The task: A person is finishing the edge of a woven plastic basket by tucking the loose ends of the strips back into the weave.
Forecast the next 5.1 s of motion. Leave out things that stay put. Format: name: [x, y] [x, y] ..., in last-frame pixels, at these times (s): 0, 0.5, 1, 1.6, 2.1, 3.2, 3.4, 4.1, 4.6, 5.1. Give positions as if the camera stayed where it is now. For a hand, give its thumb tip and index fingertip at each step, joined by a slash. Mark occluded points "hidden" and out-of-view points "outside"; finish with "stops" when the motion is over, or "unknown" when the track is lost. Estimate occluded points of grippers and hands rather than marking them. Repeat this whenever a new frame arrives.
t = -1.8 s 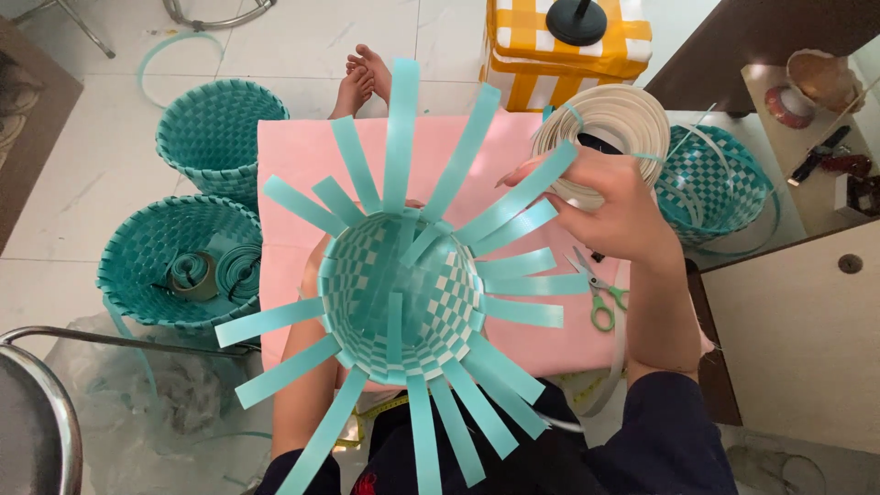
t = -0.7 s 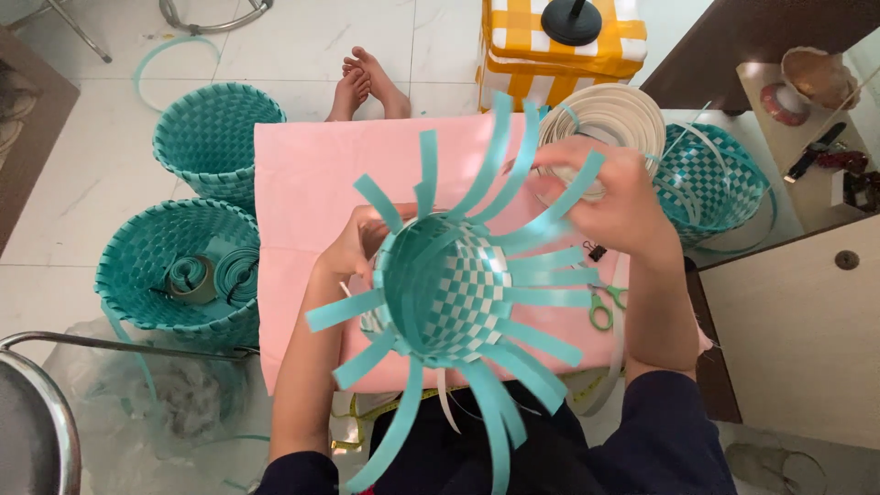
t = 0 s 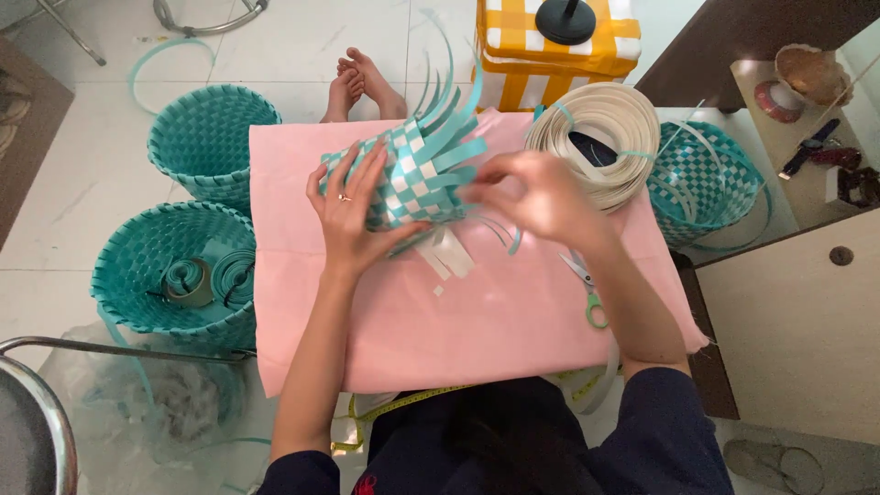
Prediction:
left hand: [438, 217]/[390, 149] [438, 217]/[390, 152] [436, 220]/[396, 152] [421, 202]/[415, 197] [447, 217]/[379, 145] [456, 225]/[420, 151] [455, 222]/[420, 152] [453, 220]/[415, 149] stops
right hand: [475, 193]/[478, 182] [429, 203]/[447, 189] [446, 200]/[438, 181] [434, 187]/[446, 177] [438, 179]/[434, 174] [449, 182]/[451, 179] [445, 181]/[448, 173] [444, 178]/[448, 173] [442, 178]/[451, 179] [437, 187]/[443, 185]

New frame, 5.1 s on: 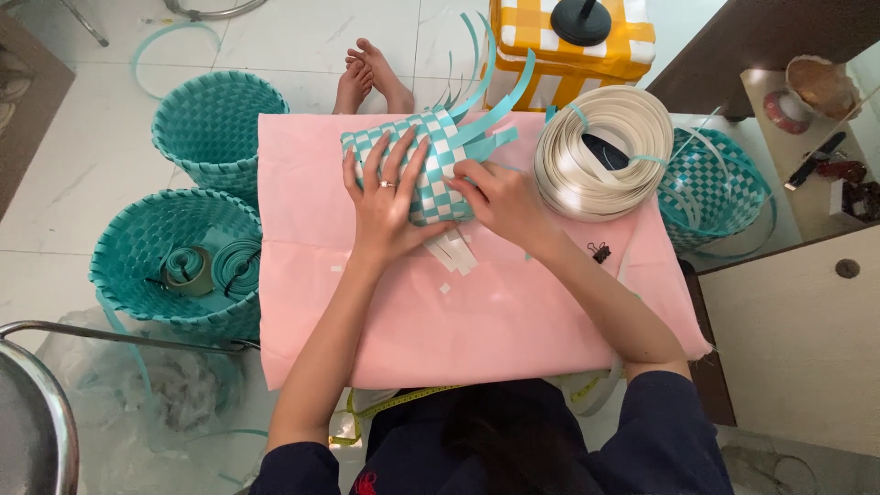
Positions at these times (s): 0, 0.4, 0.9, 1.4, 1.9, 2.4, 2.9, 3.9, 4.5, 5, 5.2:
left hand: [466, 215]/[430, 139] [464, 214]/[426, 141] [466, 213]/[427, 141] [465, 213]/[425, 139] [464, 209]/[426, 138] [452, 204]/[400, 132] [466, 218]/[423, 150] [427, 174]/[377, 138] [441, 191]/[376, 146] [437, 188]/[376, 144] [434, 185]/[374, 144]
right hand: [453, 180]/[459, 178] [455, 178]/[460, 162] [456, 166]/[458, 156] [452, 175]/[451, 156] [458, 170]/[467, 166] [476, 182]/[466, 168] [457, 187]/[459, 189] [462, 177]/[454, 173] [453, 179]/[459, 188] [492, 157]/[486, 141] [488, 155]/[480, 147]

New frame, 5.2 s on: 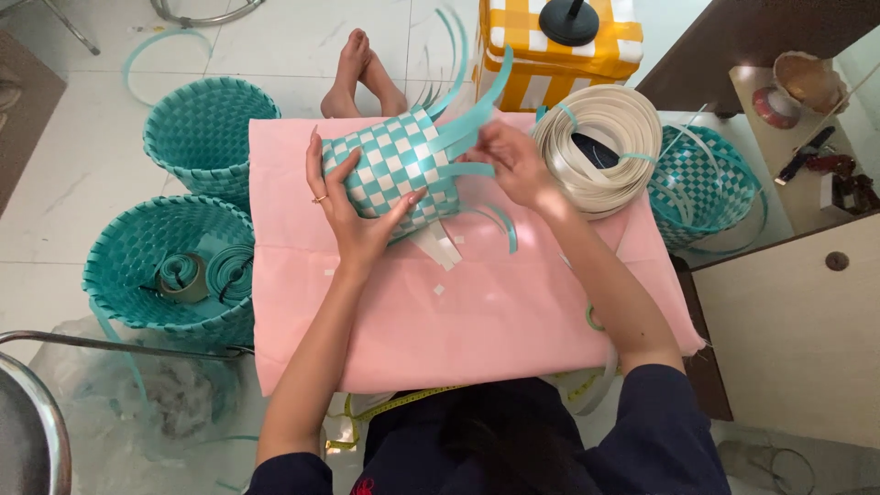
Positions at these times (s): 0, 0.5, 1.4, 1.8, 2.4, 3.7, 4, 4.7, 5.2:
left hand: [422, 189]/[360, 149] [421, 189]/[353, 148] [428, 208]/[331, 146] [432, 216]/[345, 140] [431, 219]/[360, 146] [428, 214]/[355, 146] [429, 214]/[356, 146] [438, 213]/[379, 135] [437, 220]/[412, 142]
right hand: [475, 157]/[467, 150] [474, 154]/[464, 145] [438, 182]/[454, 171] [454, 198]/[466, 189] [456, 191]/[464, 190] [447, 171]/[453, 173] [448, 166]/[451, 170] [444, 174]/[452, 175] [448, 170]/[455, 167]

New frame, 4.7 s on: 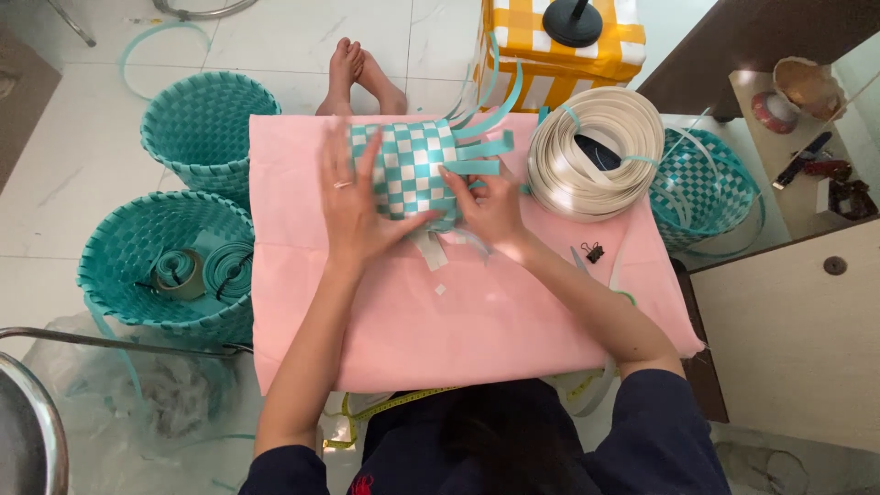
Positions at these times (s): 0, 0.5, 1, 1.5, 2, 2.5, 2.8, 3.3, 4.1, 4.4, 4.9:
teal and white checkered basket with loose strip ends: [404, 170] [402, 170] [411, 214] [427, 254] [426, 254] [421, 253] [423, 253] [428, 251] [428, 250] [436, 258] [435, 259]
left hand: [440, 211]/[382, 130] [438, 218]/[415, 138] [461, 244]/[427, 168] [473, 299]/[439, 210] [482, 300]/[438, 217] [491, 279]/[437, 220] [491, 279]/[437, 221] [497, 280]/[443, 220] [499, 284]/[448, 221] [507, 299]/[459, 222] [509, 299]/[460, 225]
right hand: [447, 171]/[454, 173] [451, 168]/[458, 164] [466, 215]/[477, 214] [480, 255]/[488, 257] [483, 262]/[489, 263] [478, 261]/[486, 262] [486, 257]/[482, 258] [490, 257]/[490, 257] [485, 259]/[493, 254] [494, 267]/[504, 262] [489, 264]/[495, 264]

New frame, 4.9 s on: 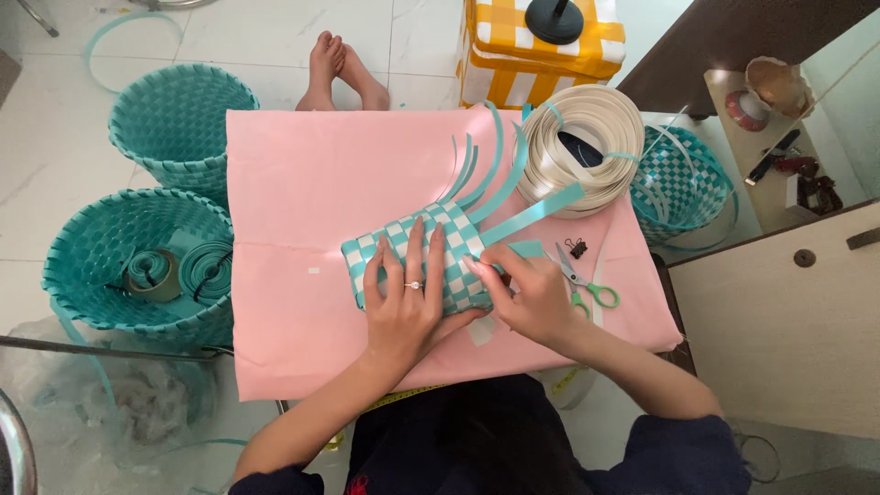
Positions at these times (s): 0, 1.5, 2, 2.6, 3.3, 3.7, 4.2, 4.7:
teal and white checkered basket with loose strip ends: [417, 261] [418, 263] [417, 264] [414, 264] [417, 265] [418, 267] [418, 274] [421, 279]
left hand: [492, 301]/[441, 226] [487, 301]/[436, 228] [485, 302]/[438, 231] [482, 300]/[434, 229] [485, 306]/[437, 230] [488, 307]/[444, 233] [444, 295]/[399, 245] [446, 301]/[423, 259]
right hand: [472, 266]/[478, 266] [487, 284]/[482, 277] [479, 281]/[489, 295] [474, 279]/[482, 299] [491, 282]/[480, 288] [475, 283]/[484, 297] [480, 286]/[481, 283] [483, 288]/[497, 305]

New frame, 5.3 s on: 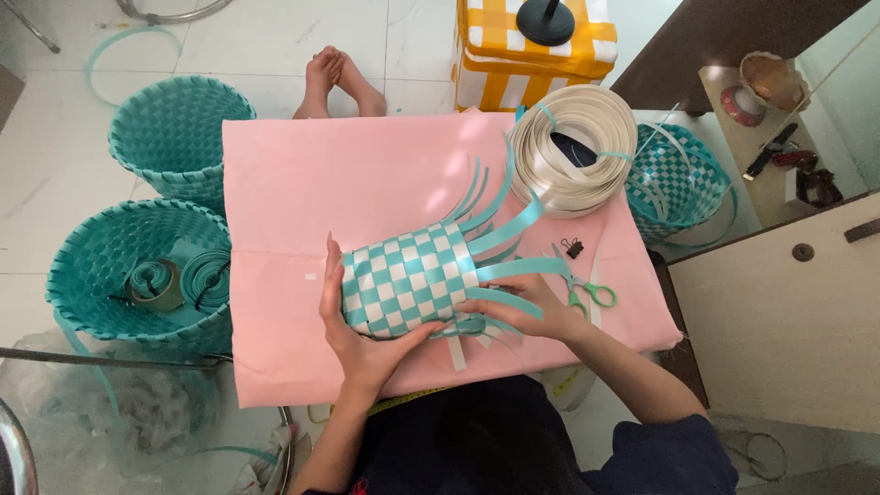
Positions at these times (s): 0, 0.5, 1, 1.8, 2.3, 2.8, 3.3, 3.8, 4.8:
teal and white checkered basket with loose strip ends: [408, 281] [393, 267] [398, 264] [399, 265] [396, 268] [390, 269] [390, 269] [402, 275] [406, 271]
left hand: [442, 317]/[340, 262] [427, 294]/[291, 290] [433, 300]/[352, 256] [434, 298]/[360, 258] unknown
right hand: [463, 310]/[471, 302] [555, 338]/[516, 264] [499, 308]/[486, 282] [469, 272]/[469, 279] [461, 276]/[471, 288] [457, 272]/[460, 270] [472, 262]/[479, 253] [487, 301]/[480, 276] [462, 290]/[473, 285]

